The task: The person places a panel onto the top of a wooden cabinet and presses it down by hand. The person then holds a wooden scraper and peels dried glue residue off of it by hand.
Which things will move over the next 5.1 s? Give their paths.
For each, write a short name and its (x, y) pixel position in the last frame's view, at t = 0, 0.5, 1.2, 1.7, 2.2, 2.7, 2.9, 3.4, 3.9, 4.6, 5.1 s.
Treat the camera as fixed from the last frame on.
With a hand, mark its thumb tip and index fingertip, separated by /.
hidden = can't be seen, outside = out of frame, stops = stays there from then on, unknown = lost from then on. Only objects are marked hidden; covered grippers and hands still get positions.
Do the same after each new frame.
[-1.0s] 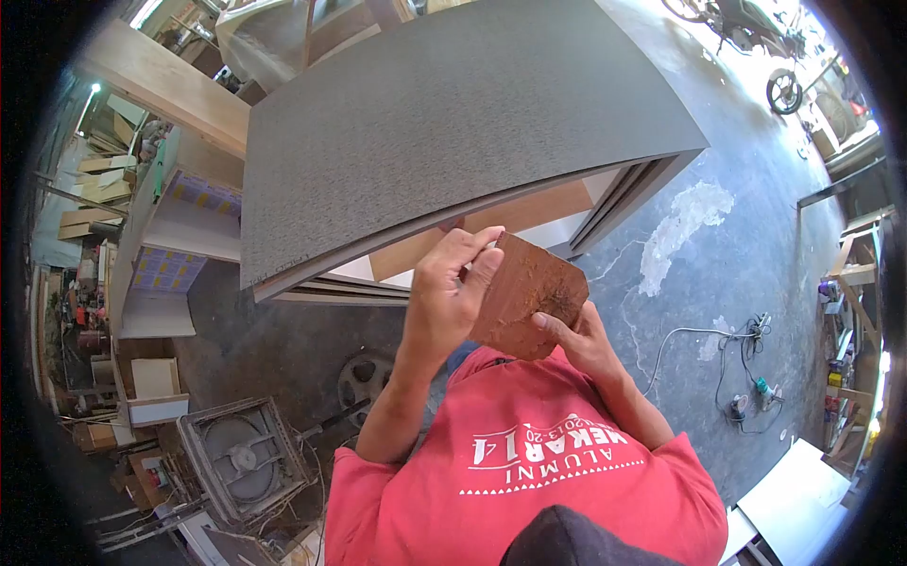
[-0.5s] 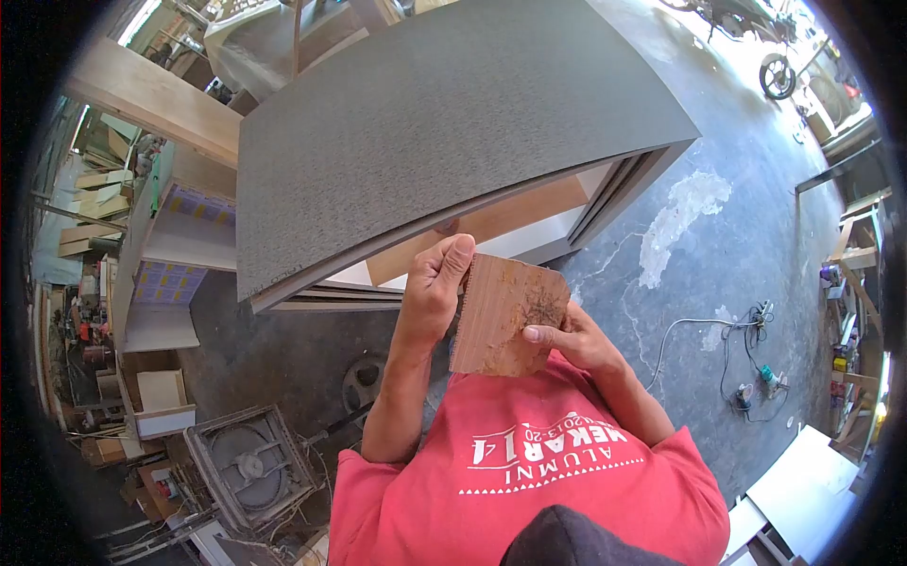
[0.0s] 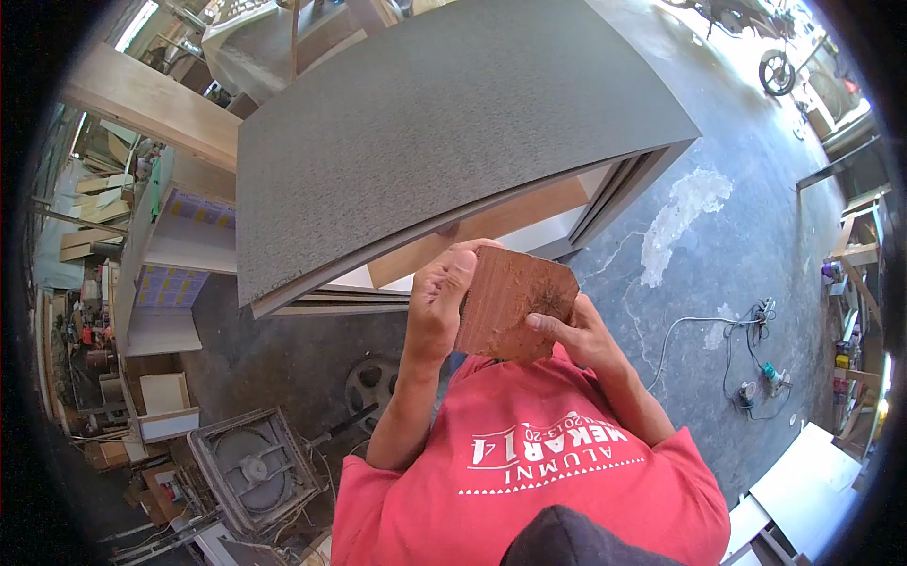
notched wooden scraper: (516, 304) (505, 327) (509, 307) (502, 321) (527, 276) (517, 292) (517, 306) (506, 316) (486, 325) (507, 290) (512, 280)
left hand: (476, 249)/(493, 260) (469, 273)/(481, 303) (373, 250)/(386, 218) (475, 262)/(458, 268) (407, 264)/(419, 261) (465, 303)/(467, 281) (471, 301)/(480, 289) (464, 267)/(462, 277) (406, 244)/(419, 280) (433, 261)/(440, 257) (460, 275)/(456, 260)
right hand: (529, 321)/(518, 297) (526, 329)/(495, 302) (529, 320)/(514, 303) (518, 343)/(510, 320) (554, 298)/(538, 271) (538, 306)/(526, 275) (532, 317)/(516, 295) (525, 322)/(509, 305) (518, 326)/(483, 304) (529, 300)/(514, 283) (528, 293)/(519, 280)

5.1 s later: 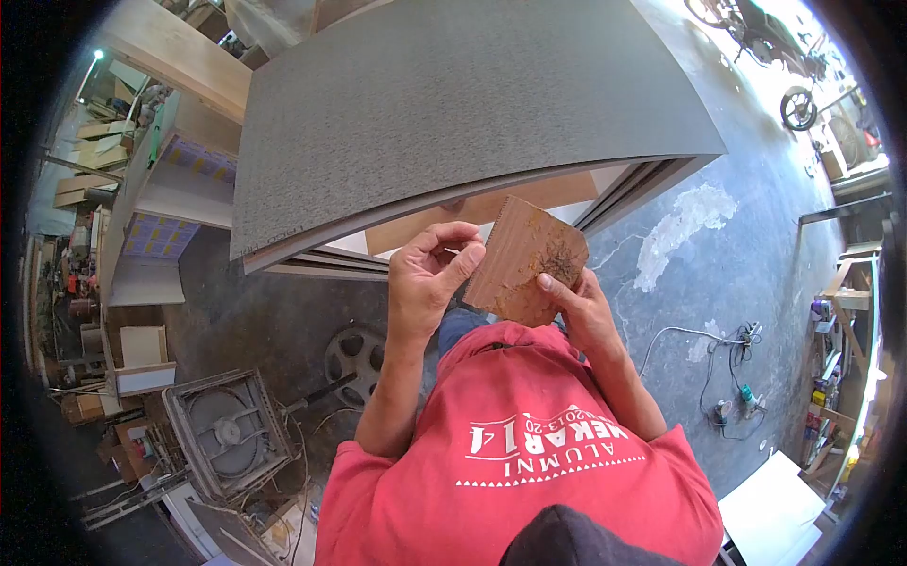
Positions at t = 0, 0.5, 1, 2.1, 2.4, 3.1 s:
notched wooden scraper: (527, 262) (540, 252) (544, 251) (535, 257) (525, 263) (537, 249)
left hand: (479, 248)/(476, 232) (488, 235)/(489, 230) (485, 229)/(493, 222) (431, 237)/(441, 256) (480, 250)/(483, 263) (273, 257)/(287, 288)
right hand: (544, 277)/(534, 262) (545, 274)/(536, 259) (547, 274)/(539, 256) (558, 271)/(544, 251) (547, 280)/(533, 261) (559, 265)/(542, 247)

